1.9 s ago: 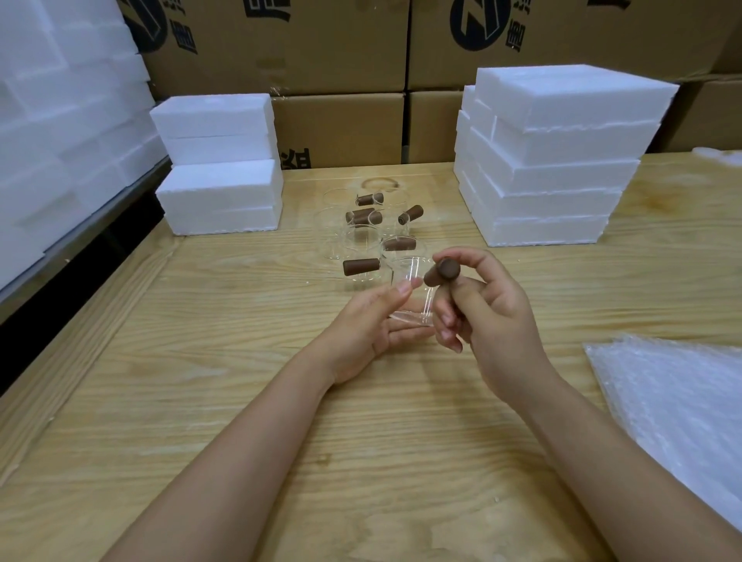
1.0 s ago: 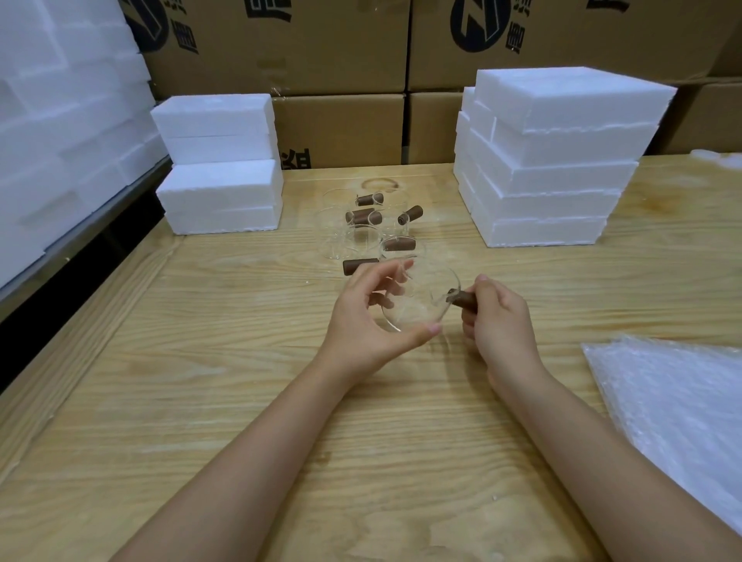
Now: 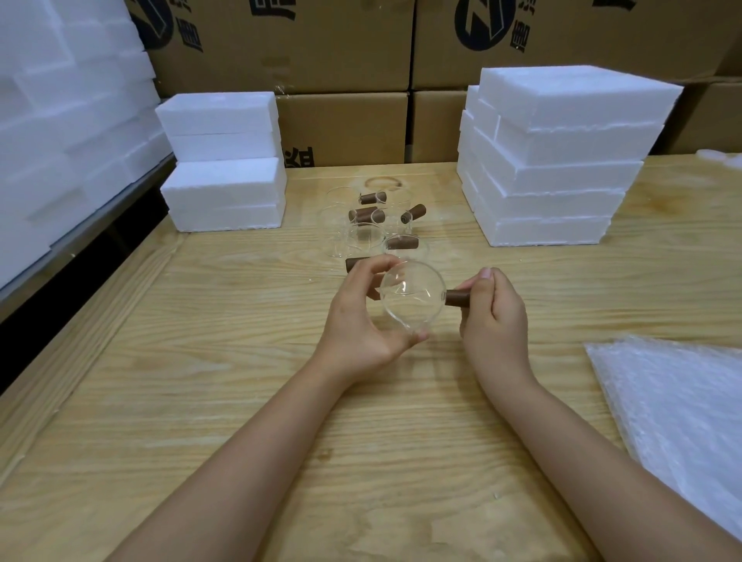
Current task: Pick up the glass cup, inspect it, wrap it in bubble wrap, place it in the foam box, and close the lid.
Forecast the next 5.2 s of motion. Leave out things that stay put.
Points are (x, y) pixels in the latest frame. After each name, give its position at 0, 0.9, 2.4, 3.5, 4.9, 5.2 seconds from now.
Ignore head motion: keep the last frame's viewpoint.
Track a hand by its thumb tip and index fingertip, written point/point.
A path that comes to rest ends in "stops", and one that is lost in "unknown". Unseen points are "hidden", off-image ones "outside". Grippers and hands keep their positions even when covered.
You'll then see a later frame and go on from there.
glass cup with wooden handle: (414, 293) (396, 300) (402, 303) (389, 298) (390, 300) (402, 293)
bubble wrap bag: (681, 411) (681, 411) (643, 389) (479, 227) (293, 220) (331, 266)
stack of bubble wrap bags: (686, 423) (686, 423) (662, 417) (627, 343) stops
left hand: (432, 333)/(404, 263) (413, 330)/(383, 275) (417, 333)/(390, 270) (383, 273)/(371, 253) (198, 141)/(195, 131) (257, 189)/(292, 155)
right hand: (481, 269)/(457, 293) (477, 242)/(477, 235) (606, 341)/(618, 317) (489, 260)/(478, 258) (429, 301)/(423, 289) (451, 292)/(444, 281)

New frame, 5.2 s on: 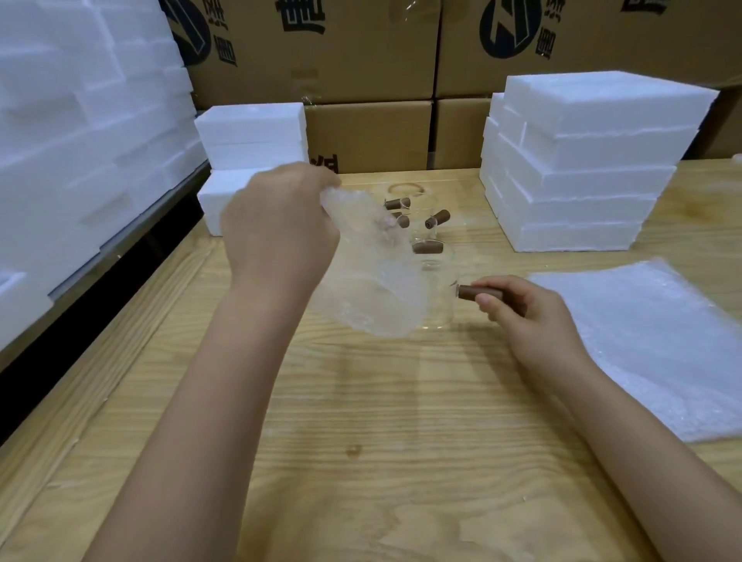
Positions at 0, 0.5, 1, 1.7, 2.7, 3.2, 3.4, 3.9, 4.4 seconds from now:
glass cup with wooden handle: (429, 295) (504, 204) (438, 267) (430, 292) (416, 257) (401, 268) (397, 271) (405, 276) (468, 295)
bubble wrap bag: (369, 267) (406, 293) (421, 302) (438, 310) (445, 273) (424, 268) (430, 268) (454, 257) (509, 265)
left hand: (296, 194)/(327, 163) (371, 237)/(364, 254) (402, 252)/(409, 255) (482, 245)/(497, 256) (445, 268)/(433, 248) (419, 245)/(435, 240) (417, 247)/(429, 239) (421, 258)/(436, 245) (456, 283)/(455, 273)
right hand: (477, 295)/(471, 285) (566, 240)/(557, 217) (496, 282)/(491, 260) (462, 298)/(463, 283) (474, 281)/(467, 268) (479, 278)/(452, 319) (499, 269)/(484, 296) (495, 274)/(465, 251) (528, 253)/(529, 252)

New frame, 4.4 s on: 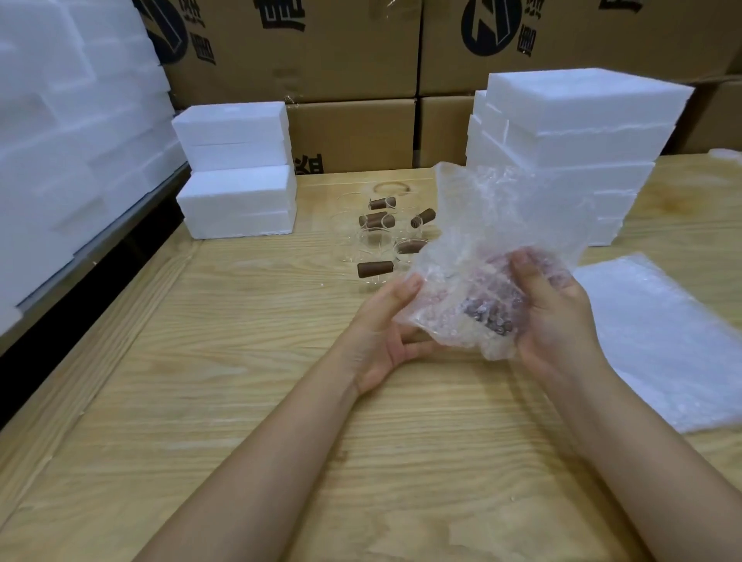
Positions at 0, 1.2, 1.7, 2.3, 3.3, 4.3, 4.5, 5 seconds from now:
glass cup with wooden handle: (452, 295) (421, 321) (419, 330) (428, 311) (405, 298) (399, 299) (405, 285) (414, 300)
bubble wrap bag: (493, 264) (444, 284) (419, 315) (430, 311) (406, 298) (405, 299) (412, 285) (418, 298)
left hand: (439, 285)/(440, 273) (385, 258)/(393, 273) (403, 282)/(409, 277) (421, 305)/(424, 259) (397, 304)/(396, 251) (380, 307)/(397, 261) (399, 277)/(404, 267) (441, 331)/(398, 285)
right hand: (511, 252)/(512, 251) (505, 247)/(498, 261) (413, 302)/(429, 293) (442, 290)/(424, 283) (396, 290)/(405, 272) (400, 315)/(401, 260) (423, 281)/(439, 265) (439, 279)/(439, 282)

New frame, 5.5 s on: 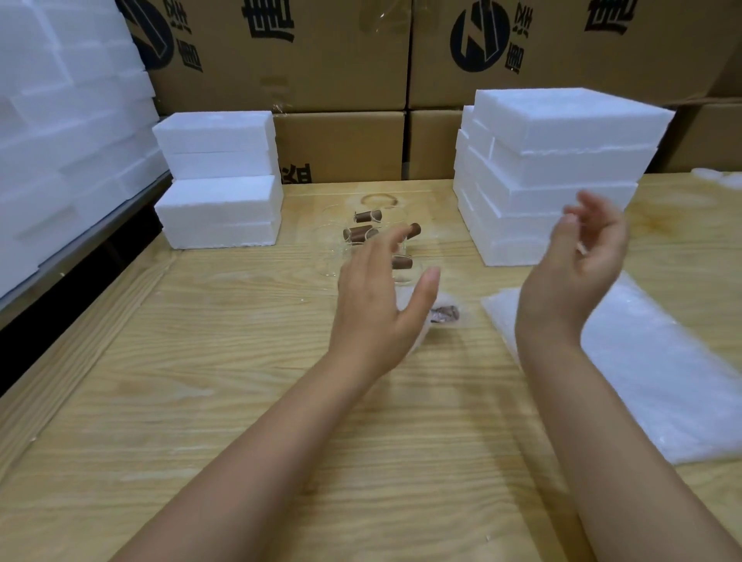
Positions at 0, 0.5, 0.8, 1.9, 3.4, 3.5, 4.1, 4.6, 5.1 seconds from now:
glass cup with wooden handle: (415, 315) (415, 315) (415, 315) (415, 315) (415, 315) (415, 315) (415, 315) (384, 301) (372, 282)
bubble wrap bag: (423, 314) (423, 314) (423, 314) (423, 314) (423, 314) (423, 314) (423, 314) (389, 298) (377, 278)
white foam box base: (573, 118) (573, 118) (582, 117) (385, 104) (408, 363) (415, 393) (414, 426) stops
white foam box lid: (570, 165) (570, 165) (583, 165) (387, 169) (216, 308) stops
left hand: (435, 262)/(411, 227) (508, 162)/(482, 142) (519, 162)/(498, 141) (265, 147)/(295, 146) (289, 327)/(288, 365) (304, 343)/(291, 386) (352, 318)/(339, 308) (370, 315)/(365, 267) (338, 243)/(359, 282)
right hand: (572, 217)/(582, 194) (690, 111)/(709, 125) (689, 124)/(666, 140) (467, 151)/(474, 123) (524, 331)/(520, 371) (514, 341)/(521, 383) (447, 306)/(446, 279) (414, 298)/(414, 297) (402, 253)/(416, 266)

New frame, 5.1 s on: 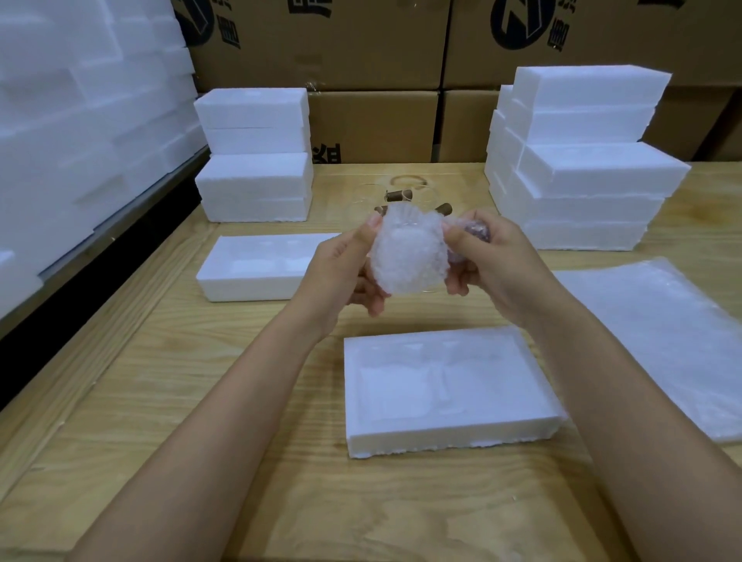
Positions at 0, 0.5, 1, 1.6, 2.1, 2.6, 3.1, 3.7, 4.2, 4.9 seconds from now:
glass cup with wooden handle: (409, 251) (398, 256) (410, 260) (410, 280) (405, 337) (403, 319) (403, 304) stops
bubble wrap bag: (413, 249) (400, 255) (414, 258) (414, 279) (409, 336) (408, 318) (410, 304) (412, 301) (420, 303) (420, 303)
white foam box base: (450, 390) (450, 390) (450, 390) (450, 390) (450, 390) (443, 342) (445, 333) (446, 329) stops
white foam box lid: (265, 267) (265, 267) (265, 267) (265, 267) (265, 267) (265, 267) (265, 267) (265, 267) (265, 267) (354, 205)
left hand: (377, 213)/(394, 254) (366, 215)/(380, 256) (400, 273)/(401, 217) (385, 312)/(399, 240) (370, 365)/(374, 323) (378, 344)/(379, 318) (402, 360)/(418, 246) (418, 325)/(421, 266) (344, 232)/(328, 192) (329, 221)/(339, 184)
right hand: (439, 226)/(452, 239) (431, 232)/(430, 257) (451, 251)/(447, 245) (454, 275)/(451, 258) (446, 338)/(452, 320) (437, 317)/(441, 305) (436, 304)/(438, 293) (436, 305)/(440, 291) (454, 278)/(454, 270) (431, 245)/(453, 130)

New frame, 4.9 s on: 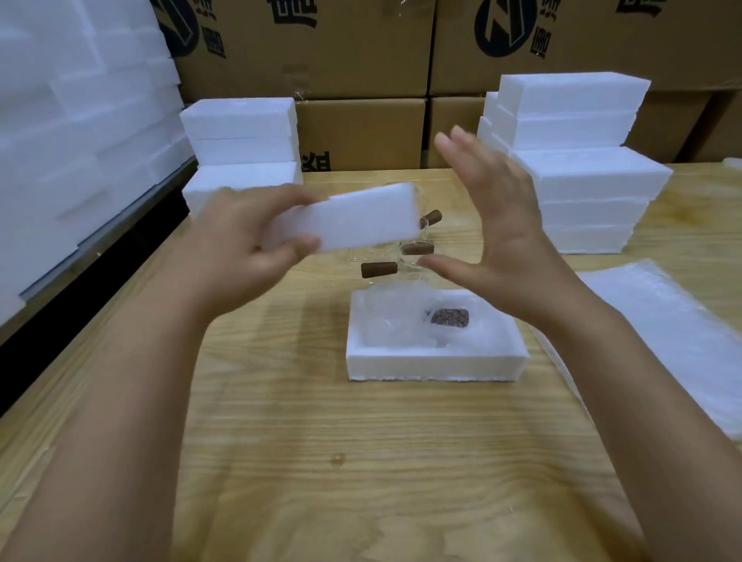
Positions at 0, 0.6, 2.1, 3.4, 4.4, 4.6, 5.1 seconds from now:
white foam box base: (435, 337) (435, 337) (431, 361) (427, 341) (262, 206) (228, 167) (232, 172)
white foam box lid: (342, 219) (426, 220) (439, 304) (428, 290) (236, 133) (206, 109) (220, 132)
left hand: (317, 235)/(326, 198) (326, 177)/(336, 178) (372, 358)/(374, 261) (342, 329)/(362, 270) (192, 184)/(183, 123) (171, 149)/(148, 98) (188, 162)/(176, 122)
right hand: (420, 256)/(439, 142) (504, 221)/(492, 172) (500, 366)/(494, 248) (505, 358)/(472, 270) (310, 180)/(319, 88) (261, 145)/(275, 66) (263, 165)/(277, 99)

